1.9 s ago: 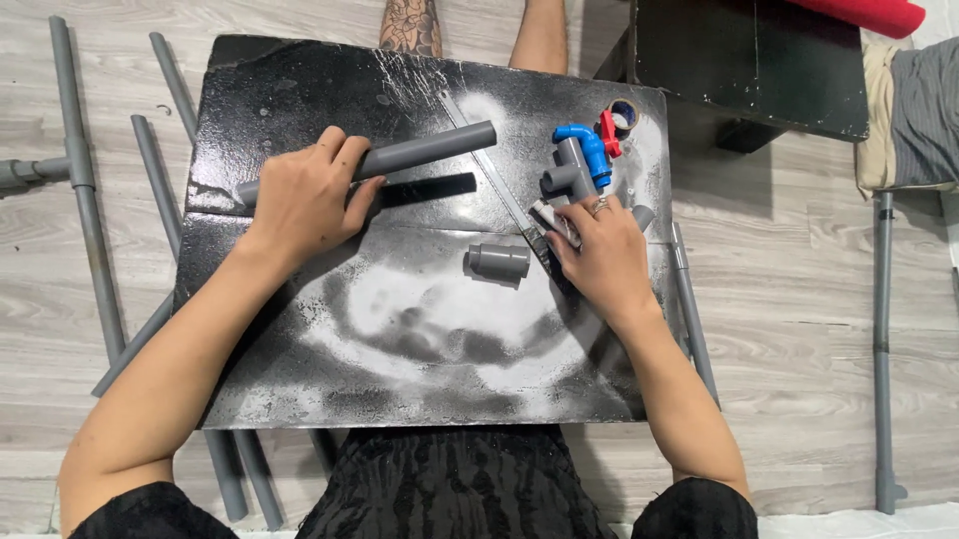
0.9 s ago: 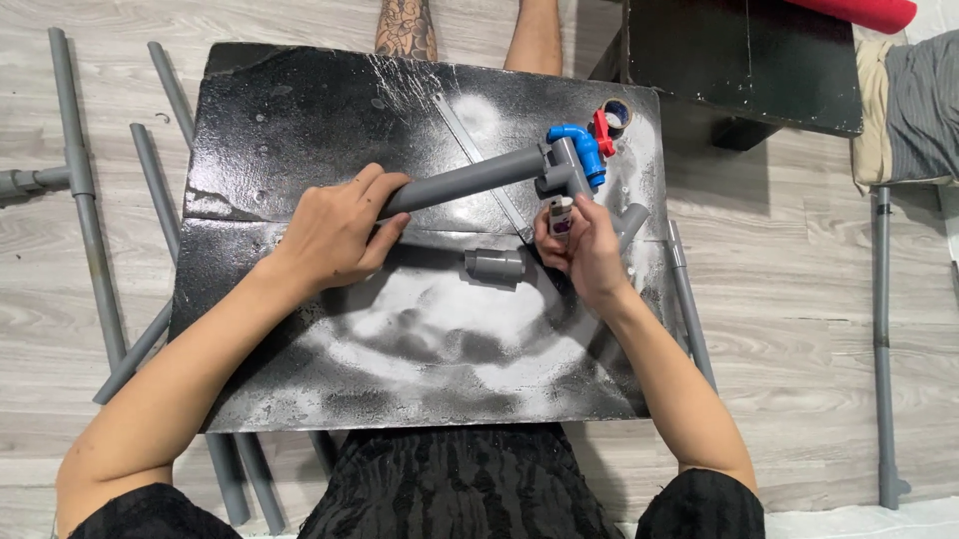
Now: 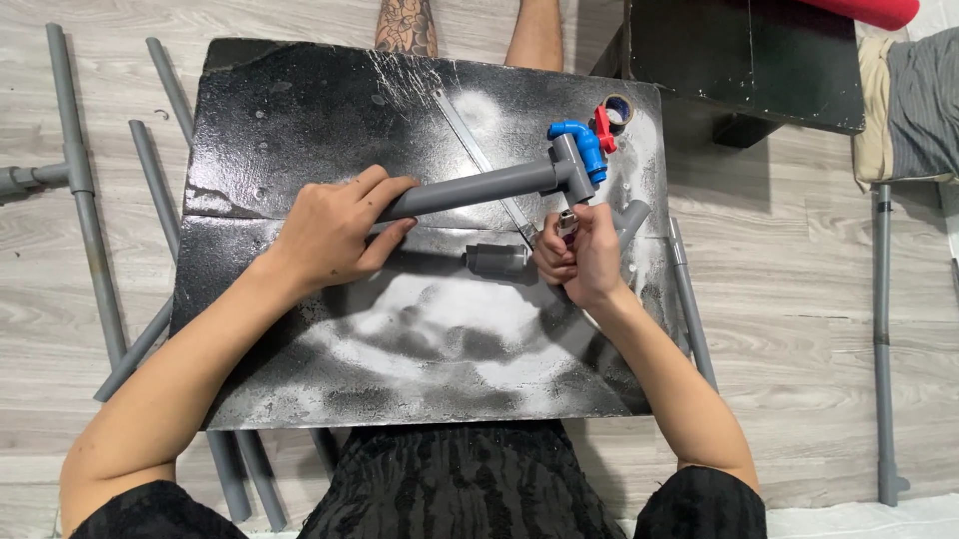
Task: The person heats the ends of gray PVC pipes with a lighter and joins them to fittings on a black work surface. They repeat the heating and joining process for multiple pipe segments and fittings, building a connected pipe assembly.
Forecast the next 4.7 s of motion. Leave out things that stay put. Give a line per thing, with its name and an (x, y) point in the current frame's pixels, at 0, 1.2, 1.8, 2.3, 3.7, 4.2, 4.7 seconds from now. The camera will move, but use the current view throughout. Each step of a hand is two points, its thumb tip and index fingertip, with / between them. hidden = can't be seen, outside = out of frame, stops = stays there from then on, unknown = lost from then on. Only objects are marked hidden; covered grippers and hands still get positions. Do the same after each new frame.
gray PVC pipe: (424, 199) (428, 213) (426, 217) (423, 219) (424, 222) stops
left hand: (408, 217)/(409, 185) (417, 230)/(415, 203) (418, 236)/(412, 205) (411, 236)/(406, 204) (421, 237)/(429, 204) (414, 244)/(415, 212) (410, 250)/(417, 209)

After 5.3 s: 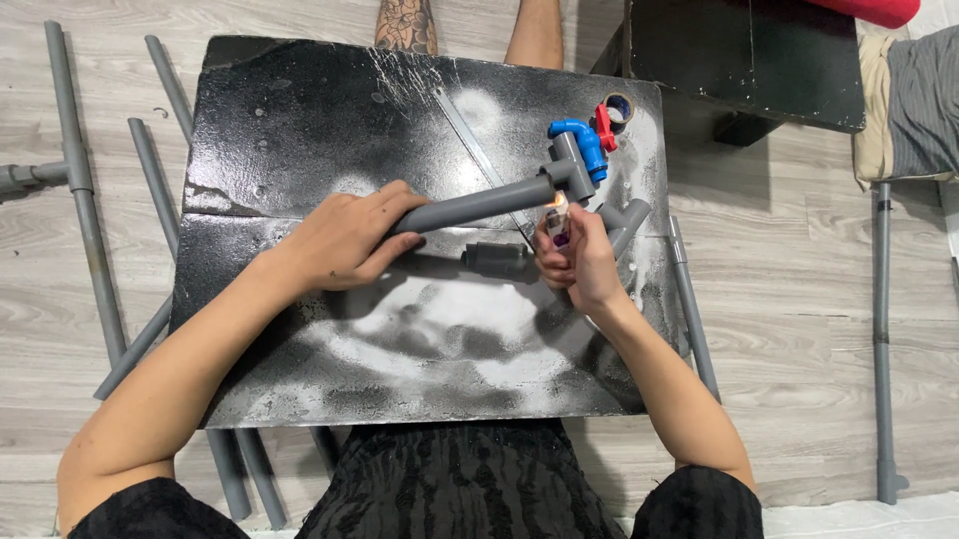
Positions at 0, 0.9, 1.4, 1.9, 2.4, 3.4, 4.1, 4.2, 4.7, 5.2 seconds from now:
gray PVC pipe: (424, 219) (368, 180) (374, 214) (363, 214) (352, 210) (362, 198) (363, 223) (363, 223) (350, 223) (344, 222)
white lighter: (557, 231) hidden hidden (542, 212) stops
short gray PVC coupling: (496, 259) (552, 203) (533, 231) (529, 238) (535, 243) (539, 221) (532, 254) (533, 254) (533, 262) (532, 265)
left hand: (415, 232)/(424, 209) (382, 198)/(355, 179) (382, 227)/(383, 199) (379, 227)/(358, 207) (375, 218)/(353, 195) (380, 208)/(345, 189) (382, 240)/(352, 220) (382, 241)/(354, 220) (382, 231)/(343, 207) (378, 220)/(340, 204)
right hand: (574, 202)/(550, 245) (541, 217)/(547, 184) (532, 240)/(527, 206) (520, 245)/(515, 217) (519, 256)/(510, 229) (530, 232)/(520, 203) (516, 269)/(508, 230) (520, 272)/(508, 233) (517, 270)/(504, 246) (525, 260)/(507, 269)

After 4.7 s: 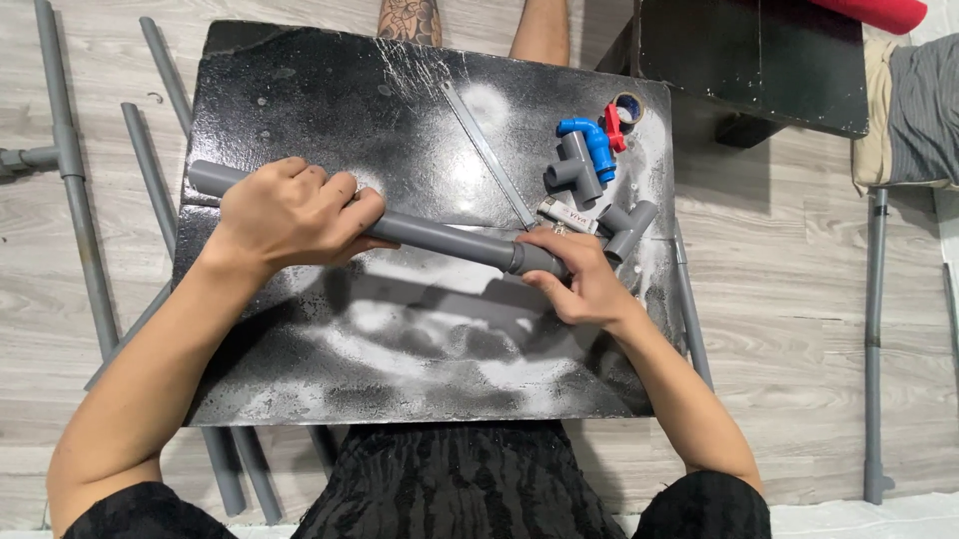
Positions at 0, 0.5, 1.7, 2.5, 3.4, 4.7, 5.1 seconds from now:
gray PVC pipe: (354, 217) (347, 217) (346, 217) (349, 220) (355, 225) (339, 188) (363, 186)
short gray PVC coupling: (539, 262) (537, 265) (525, 265) (531, 269) (531, 267) (549, 239) (508, 287)
left hand: (386, 226)/(347, 201) (382, 215)/(344, 198) (376, 232)/(343, 205) (386, 238)/(345, 211) (391, 246)/(352, 217) (370, 201)/(329, 181) (383, 199)/(362, 173)
right hand: (524, 270)/(510, 246) (530, 260)/(512, 268) (507, 281)/(512, 248) (506, 282)/(510, 250) (507, 280)/(515, 242) (524, 248)/(531, 221) (539, 232)/(538, 212)

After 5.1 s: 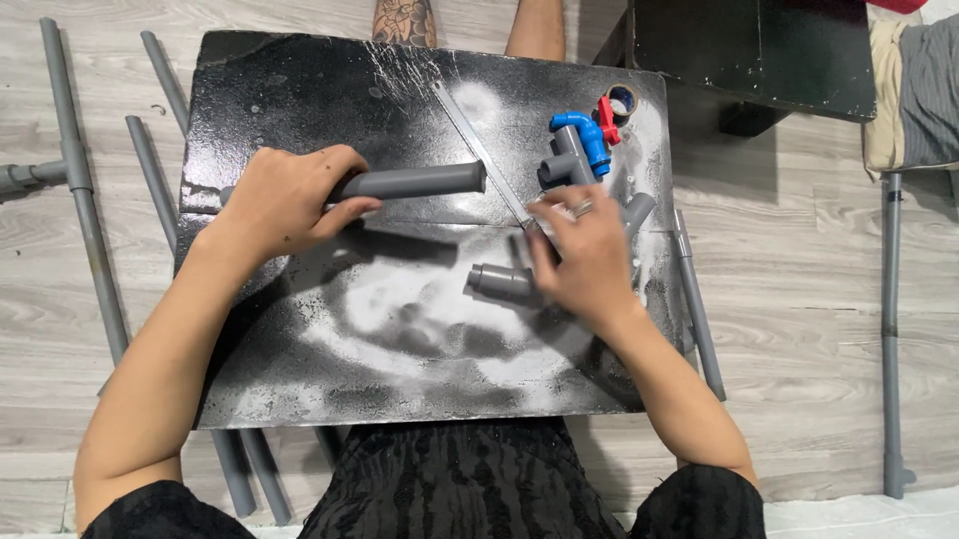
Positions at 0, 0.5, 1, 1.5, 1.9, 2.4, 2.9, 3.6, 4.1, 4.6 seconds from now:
gray PVC pipe: (354, 187) (355, 179) (396, 192) (376, 171) (377, 174) (423, 186) (432, 203) (423, 199) (425, 186) (413, 181)
white lighter: (553, 207) (552, 203) (544, 218) (462, 336) (541, 220) (568, 211) (564, 216) stops
short gray PVC coupling: (502, 283) (502, 283) (502, 283) (473, 355) (496, 242) stops
left hand: (374, 200)/(352, 175) (379, 195)/(361, 165) (403, 205)/(410, 164) (388, 186)/(381, 151) (386, 188)/(379, 153) (408, 204)/(413, 166) (409, 225)/(409, 180) (415, 216)/(416, 184) (409, 210)/(402, 179) (404, 199)/(397, 171)
right hand: (531, 227)/(529, 207) (564, 219)/(565, 201) (540, 229)/(530, 242) (472, 368)/(465, 327) (494, 253)/(533, 242) (590, 181)/(557, 229) (576, 192)/(565, 236) (572, 190)/(558, 235) (583, 181)/(555, 229) (578, 182)/(552, 233)

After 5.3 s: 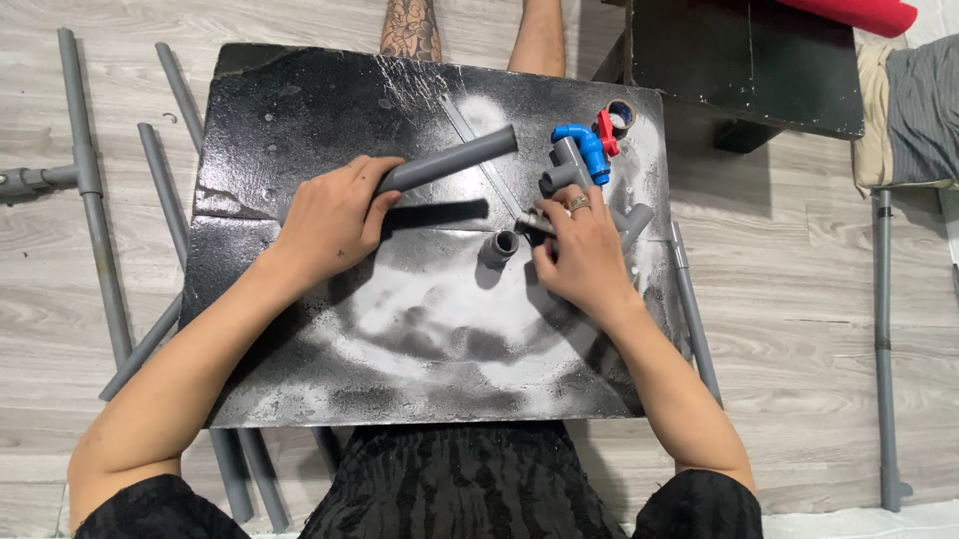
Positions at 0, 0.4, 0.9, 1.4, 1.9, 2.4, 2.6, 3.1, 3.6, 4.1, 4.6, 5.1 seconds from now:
gray PVC pipe: (396, 180) (397, 181) (379, 185) (374, 199) (353, 164) (365, 162) (372, 168) (418, 193) (443, 225) (443, 212) (448, 221) (442, 220)
white lighter: (539, 226) (540, 226) (540, 226) (541, 227) (542, 228) (543, 228) (540, 214) (562, 217) (566, 233) stops
short gray PVC coupling: (499, 249) (502, 249) (569, 196) (535, 217) (534, 222) (490, 259) stops
left hand: (397, 189)/(395, 166) (407, 195)/(401, 165) (402, 195)/(389, 170) (394, 208)/(387, 184) (373, 169)/(358, 153) (386, 173)/(369, 150) (390, 179)/(376, 154) (408, 214)/(415, 173) (413, 245)/(421, 201) (431, 232)/(432, 200) (432, 238)/(426, 209) (427, 244)/(423, 211)
right hand: (550, 242)/(541, 204) (489, 262)/(503, 234) (548, 207)/(568, 174) (530, 221)/(533, 194) (519, 232)/(538, 208) (547, 242)/(546, 220) (553, 222)/(548, 213) (586, 197)/(545, 238) (575, 199)/(567, 244) (571, 208)/(559, 252) (575, 200)/(561, 246) (576, 199)/(559, 245)

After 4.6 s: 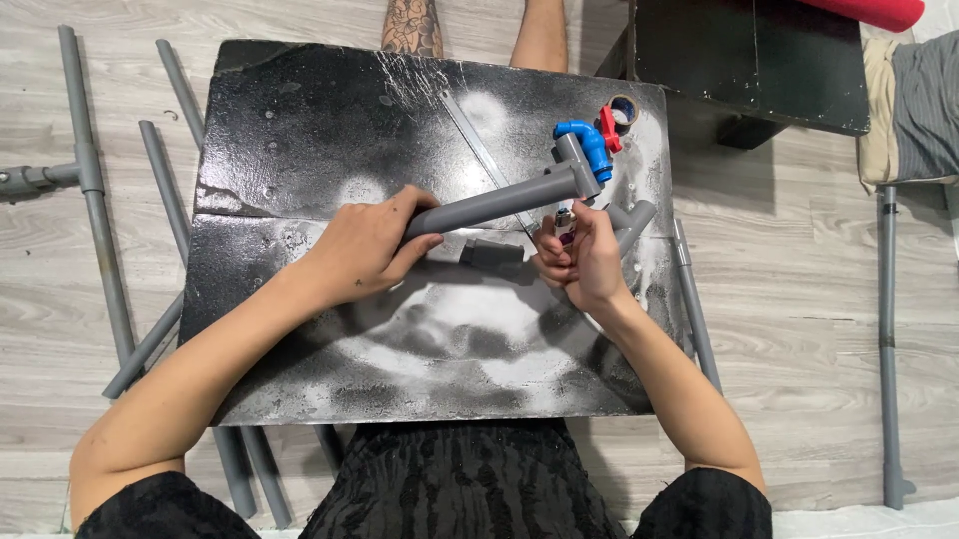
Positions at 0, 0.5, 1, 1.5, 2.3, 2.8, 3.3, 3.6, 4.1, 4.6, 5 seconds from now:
gray PVC pipe: (450, 217) (444, 216) (446, 217) (447, 220) (448, 222) (448, 223) (446, 219) (447, 222) (449, 220) (447, 223) (421, 182)
white lighter: (565, 228) (565, 228) (564, 227) (562, 228) (563, 229) (563, 229) (563, 229) (562, 230) (562, 231) (560, 231) (559, 205)
left hand: (434, 234)/(427, 205) (429, 240)/(424, 207) (433, 243)/(424, 207) (434, 239)/(429, 212) (432, 241)/(429, 215) (432, 232)/(438, 219) (433, 236)/(435, 213) (433, 241)/(433, 214) (432, 240)/(429, 214) (433, 248)/(428, 212) (409, 202)/(411, 180)
right hand: (578, 196)/(564, 242) (579, 195)/(562, 241) (579, 191)/(562, 238) (575, 198)/(559, 242) (577, 195)/(560, 238) (577, 196)/(561, 238) (574, 199)/(557, 242) (577, 196)/(559, 241) (575, 199)/(559, 241) (574, 203)/(558, 246) (572, 227)/(561, 197)

